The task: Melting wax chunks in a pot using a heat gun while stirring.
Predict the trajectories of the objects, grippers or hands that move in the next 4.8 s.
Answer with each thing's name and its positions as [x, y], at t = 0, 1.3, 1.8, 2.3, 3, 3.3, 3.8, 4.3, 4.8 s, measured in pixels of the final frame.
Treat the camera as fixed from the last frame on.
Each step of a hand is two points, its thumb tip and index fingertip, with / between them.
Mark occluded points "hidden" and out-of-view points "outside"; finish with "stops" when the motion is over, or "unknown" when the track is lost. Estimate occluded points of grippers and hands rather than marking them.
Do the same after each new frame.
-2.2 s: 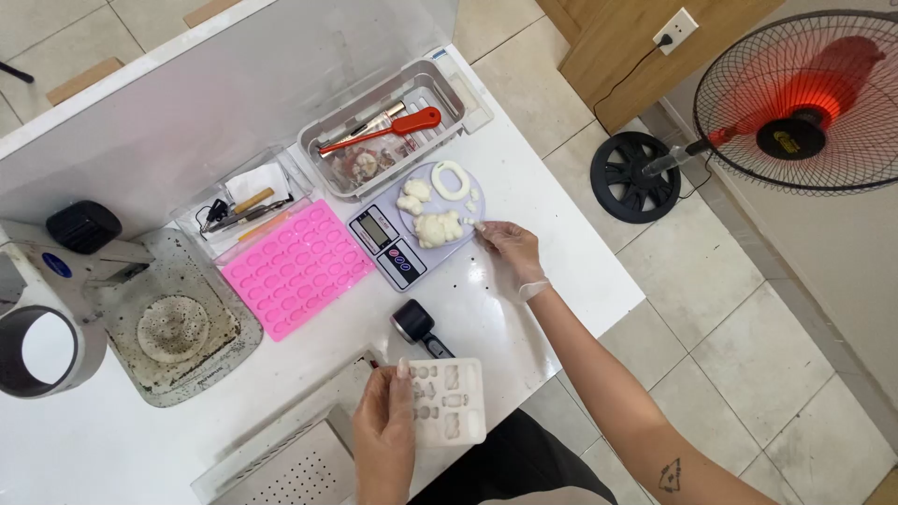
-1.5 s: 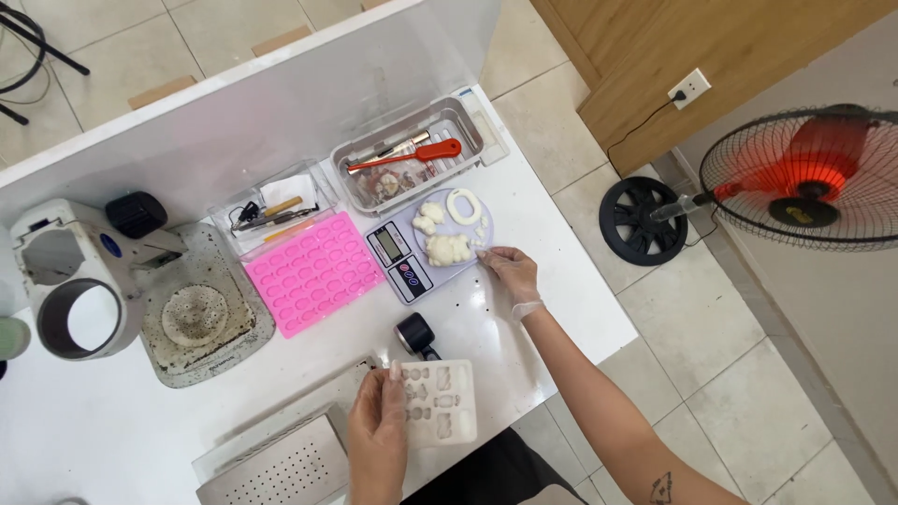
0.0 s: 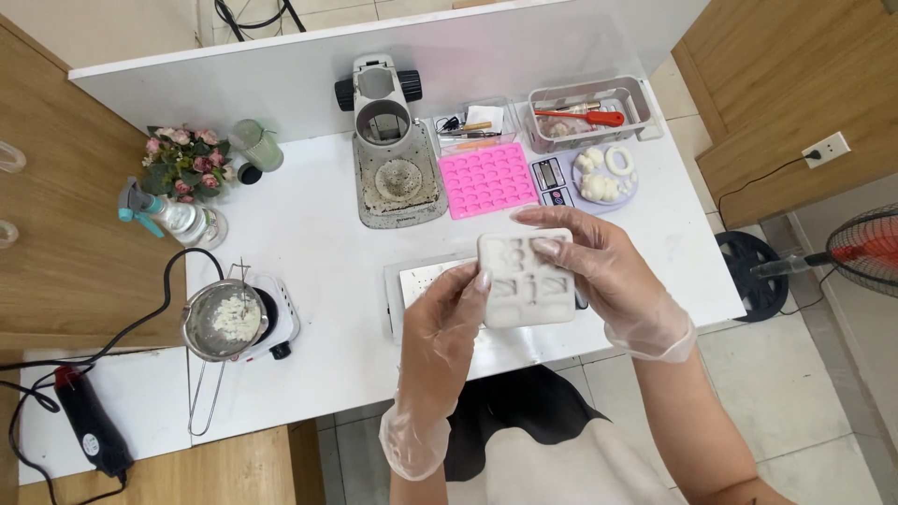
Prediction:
white silicone mold: [526, 278] [573, 222] [579, 219] [585, 215] [581, 207] [556, 169] [574, 199] [573, 208] [576, 207]
left hand: [483, 279]/[492, 270] [550, 187]/[538, 218] [550, 183]/[545, 214] [554, 181]/[549, 212] [548, 169]/[549, 205] [546, 216]/[533, 188] [551, 211]/[543, 200] [546, 175]/[548, 193] [547, 166]/[546, 187]
right hand: [539, 248]/[527, 219] [562, 207]/[564, 196] [569, 207]/[571, 195] [569, 202]/[572, 190] [573, 188]/[573, 181] [584, 156]/[578, 155] [578, 177]/[567, 161] [565, 189]/[558, 173] [568, 190]/[559, 172]

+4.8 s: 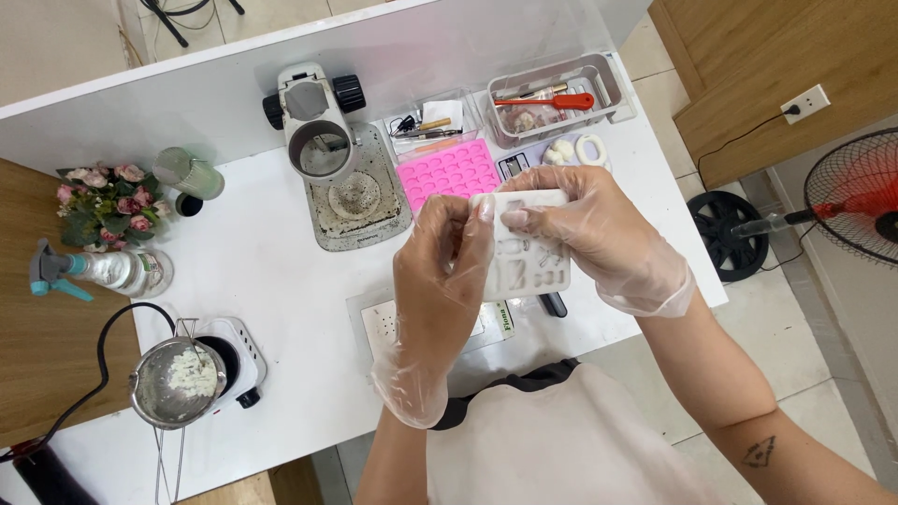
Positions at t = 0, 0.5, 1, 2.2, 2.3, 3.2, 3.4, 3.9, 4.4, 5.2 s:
left hand: [484, 208]/[486, 230] [484, 207]/[488, 229] [483, 211]/[490, 236] [474, 202]/[491, 244] [472, 202]/[494, 242] [467, 212]/[491, 238] [465, 212]/[490, 237] [469, 209]/[488, 238] [470, 211]/[487, 240] [477, 215]/[492, 249]

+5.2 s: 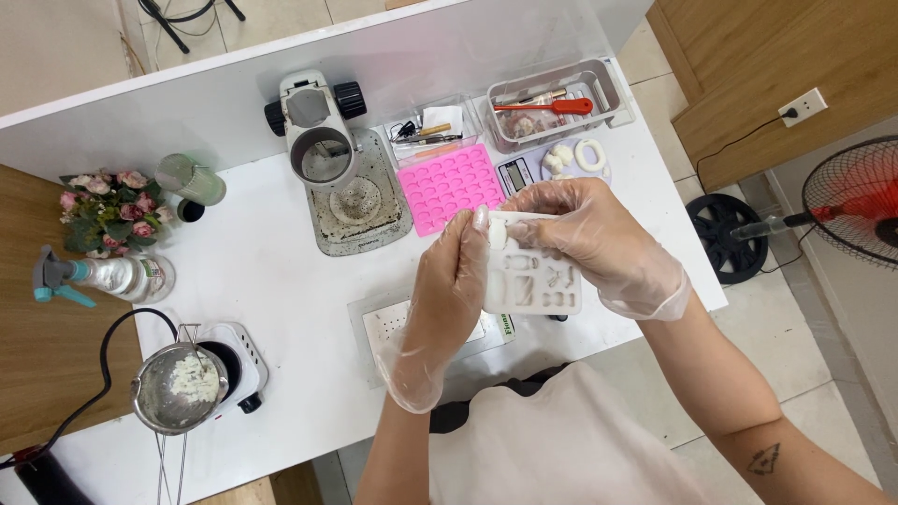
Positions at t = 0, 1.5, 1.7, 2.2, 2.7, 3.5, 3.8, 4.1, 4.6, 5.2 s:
white silicone mold: [532, 262] [531, 265] [531, 265] [532, 264] [515, 272] [473, 337] [395, 389] [305, 436] [238, 426] [241, 456]
left hand: [480, 219]/[495, 252] [482, 223]/[497, 247] [481, 225]/[498, 242] [482, 225]/[500, 236] [464, 237]/[476, 232] [430, 332]/[436, 329] [349, 385]/[364, 380] [255, 432]/[272, 409] [197, 408]/[231, 390] [195, 457]/[214, 456]
right hand: [513, 242]/[502, 219] [513, 244]/[502, 224] [512, 244]/[504, 223] [514, 242]/[505, 222] [501, 253]/[496, 236] [446, 335]/[422, 315] [359, 389]/[338, 379] [253, 434]/[245, 429] [191, 418]/[186, 408] [176, 401]/[167, 385]

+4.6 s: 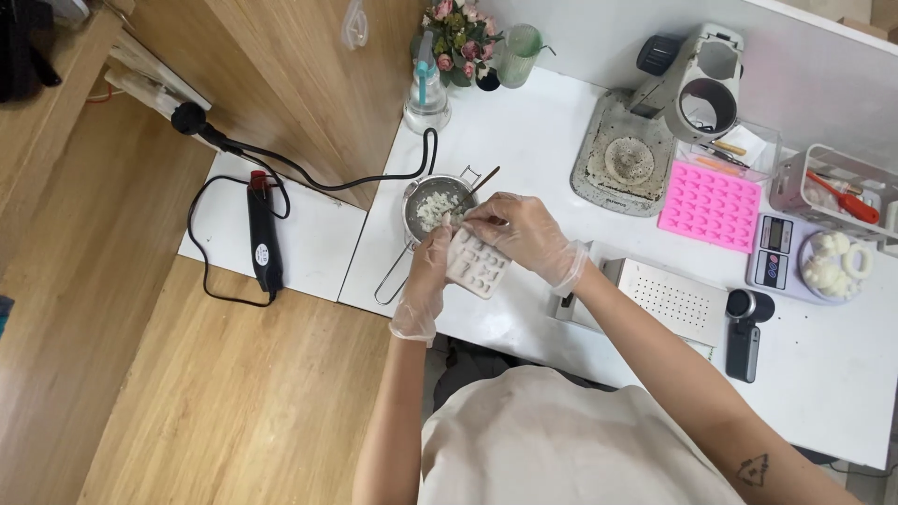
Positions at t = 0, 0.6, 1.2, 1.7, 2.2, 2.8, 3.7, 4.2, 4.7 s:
white silicone mold: [476, 261] [457, 285] [632, 230] [806, 283] [883, 286] [896, 250] [804, 275] [781, 283] [783, 283]
left hand: [447, 225]/[459, 230] [425, 261]/[433, 270] [615, 234]/[607, 218] [826, 264]/[799, 248] outside/[897, 236] outside [859, 277]/[822, 215] [832, 281]/[809, 246] [839, 280]/[816, 247]
right hand: [471, 229]/[469, 220] [460, 208]/[455, 192] [663, 226]/[660, 214] [853, 268]/[828, 261] outside outside [850, 274]/[833, 269] [825, 291]/[808, 275] [820, 295]/[808, 279]

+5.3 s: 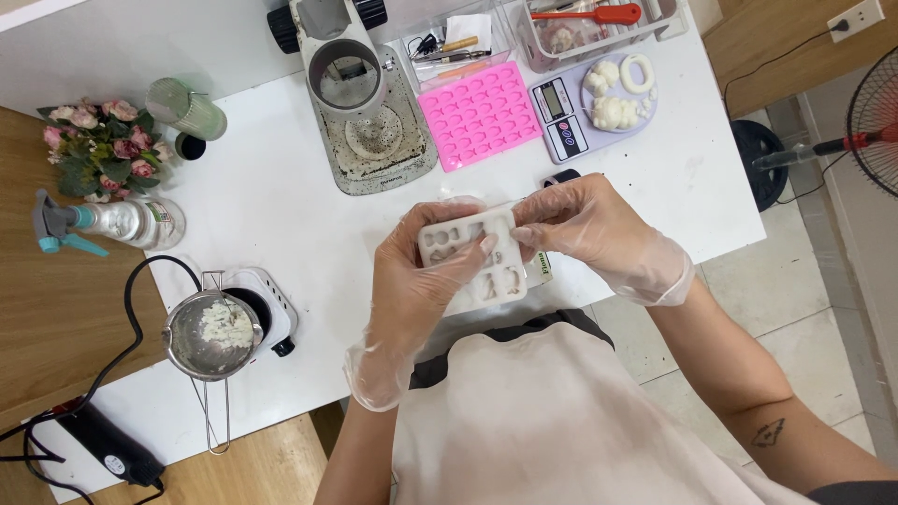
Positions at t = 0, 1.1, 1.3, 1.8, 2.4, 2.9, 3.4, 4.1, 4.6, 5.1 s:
white silicone mold: [473, 260] [468, 266] [469, 266] [475, 268] [441, 302] [377, 375] [302, 439] [215, 447] [209, 408] [201, 403]
left hand: [500, 247]/[475, 214] [488, 257]/[469, 223] [485, 261]/[468, 224] [477, 267]/[472, 224] [449, 293]/[419, 260] [380, 371]/[351, 341] [297, 438]/[275, 409] [193, 441]/[184, 418] [198, 390]/[194, 378] [205, 383]/[195, 368]
right hand: [524, 243]/[510, 226] [516, 249]/[506, 236] [515, 250]/[505, 236] [524, 247]/[510, 234] [489, 273]/[479, 254] [421, 336]/[413, 323] [342, 398]/[339, 386] [234, 413]/[239, 397] [203, 393]/[197, 356] [204, 381]/[189, 376]

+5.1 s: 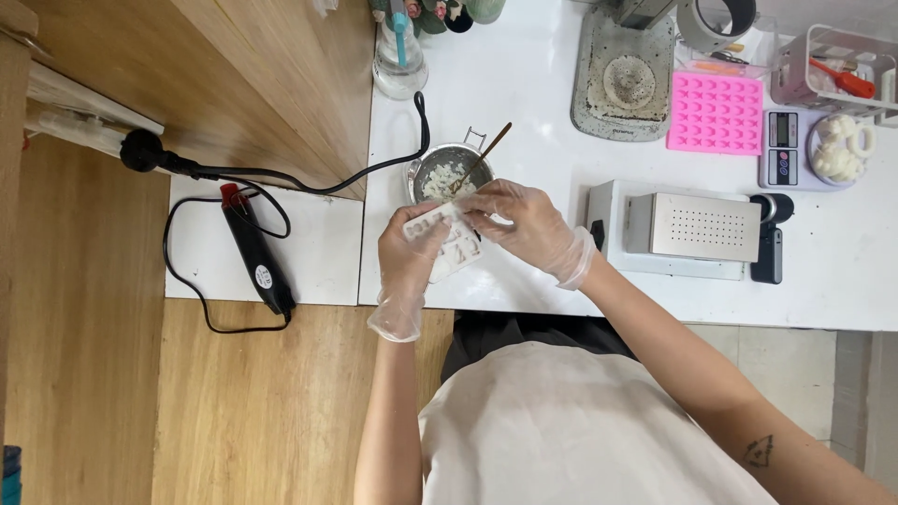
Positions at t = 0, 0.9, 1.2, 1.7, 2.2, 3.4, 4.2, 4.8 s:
white silicone mold: [443, 240] [442, 246] [443, 247] [443, 244] [439, 243] [430, 234] [457, 225] [458, 238]
left hand: [451, 224]/[438, 207] [460, 243]/[450, 216] [460, 244]/[451, 219] [458, 241]/[449, 218] [456, 240]/[443, 218] [442, 221]/[416, 191] [437, 201]/[432, 207] [436, 204]/[438, 230]
right hand: [469, 217]/[462, 205] [473, 219]/[475, 213] [476, 218]/[477, 216] [474, 217]/[482, 216] [467, 224]/[473, 215] [472, 194]/[473, 191] [461, 211]/[455, 200] [462, 222]/[453, 208]

